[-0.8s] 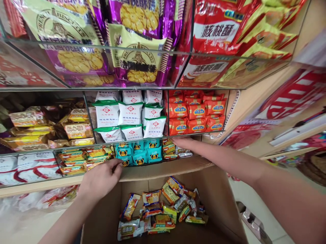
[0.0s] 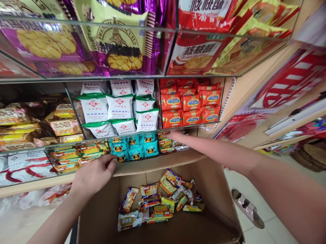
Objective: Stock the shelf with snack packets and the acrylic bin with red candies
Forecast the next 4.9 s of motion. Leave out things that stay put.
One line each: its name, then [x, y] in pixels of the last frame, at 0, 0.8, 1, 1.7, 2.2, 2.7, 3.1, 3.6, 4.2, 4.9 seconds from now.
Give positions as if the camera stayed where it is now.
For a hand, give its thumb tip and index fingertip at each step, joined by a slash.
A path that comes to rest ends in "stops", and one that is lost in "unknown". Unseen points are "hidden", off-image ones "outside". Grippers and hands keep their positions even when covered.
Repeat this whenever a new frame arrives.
yellow snack packet with green edge: [159, 209] [159, 209] [159, 209] [159, 209] [165, 205] [176, 212] [176, 138] [165, 137] stops
left hand: [115, 159]/[116, 158] [116, 160]/[116, 160] [117, 161]/[116, 160] [115, 161]/[116, 156] [167, 203]/[161, 186] [167, 209]/[165, 179] [119, 159]/[117, 160] [117, 160]/[116, 164] stops
right hand: [163, 136]/[164, 133] [165, 140]/[167, 134] [172, 160]/[170, 152] [172, 205]/[165, 201] [186, 216]/[175, 207] [190, 215]/[181, 198] [182, 142]/[180, 138] [172, 146]/[169, 140] [168, 145]/[167, 142] [166, 136]/[163, 136]

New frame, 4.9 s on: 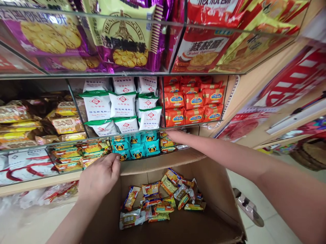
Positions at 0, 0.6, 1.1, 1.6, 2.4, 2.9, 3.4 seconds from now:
left hand: [119, 159]/[117, 163] [118, 159]/[117, 162] [119, 159]/[118, 163] [120, 159]/[118, 162] [120, 159]/[118, 162] [121, 160]/[119, 161] [121, 158]/[120, 154]
right hand: [168, 135]/[165, 134] [166, 135]/[166, 135] [166, 134]/[167, 130] [164, 132]/[168, 129] [176, 142]/[178, 141] [174, 213]/[171, 202] [178, 205]/[176, 207]

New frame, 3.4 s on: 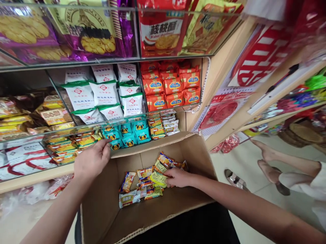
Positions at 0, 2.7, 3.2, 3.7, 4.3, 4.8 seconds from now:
yellow snack packet with green edge: [173, 180] [173, 180] [173, 180] [173, 180] [174, 180] [165, 168]
left hand: [109, 144]/[109, 142] [115, 143]/[115, 147] [116, 143]/[115, 146] [117, 141]/[114, 143] [118, 144]/[114, 146] [159, 171]/[157, 152]

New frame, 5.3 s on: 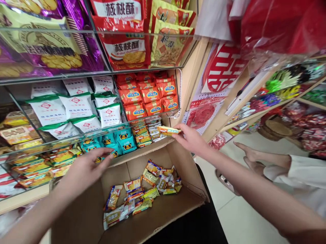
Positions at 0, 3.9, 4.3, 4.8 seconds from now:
orange and white snack packet with blue edge: [153, 168] [153, 168] [153, 168] [137, 191]
right hand: [173, 136]/[172, 131] [151, 165]/[149, 164] [151, 175]/[148, 173] [142, 198]/[139, 194]

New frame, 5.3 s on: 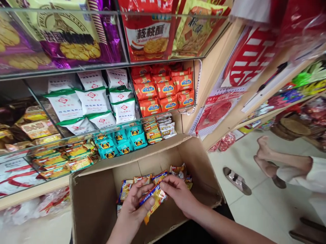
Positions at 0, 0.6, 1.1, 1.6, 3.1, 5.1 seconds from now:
orange and white snack packet with blue edge: [154, 197] [160, 185] [165, 178] [184, 125] hidden hidden
left hand: [153, 198]/[149, 182] [160, 195]/[156, 187] [166, 191]/[167, 188] [108, 157]/[108, 152] [107, 155]/[108, 157] [109, 157]/[109, 156]
right hand: [161, 183]/[162, 189] [160, 195]/[160, 188] [167, 189]/[164, 183] [190, 130]/[189, 127] [168, 124]/[167, 124] unknown

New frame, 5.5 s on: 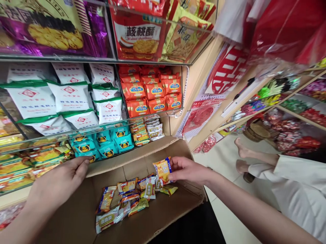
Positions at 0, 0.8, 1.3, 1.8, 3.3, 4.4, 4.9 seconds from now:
orange and white snack packet with blue edge: [164, 171] [174, 130] [164, 122] hidden hidden hidden hidden
orange and white snack packet with blue edge: [127, 186] [127, 186] [127, 186] [127, 186] [136, 187] hidden hidden
right hand: [168, 178]/[165, 170] [181, 134]/[179, 120] [168, 127]/[165, 126] unknown

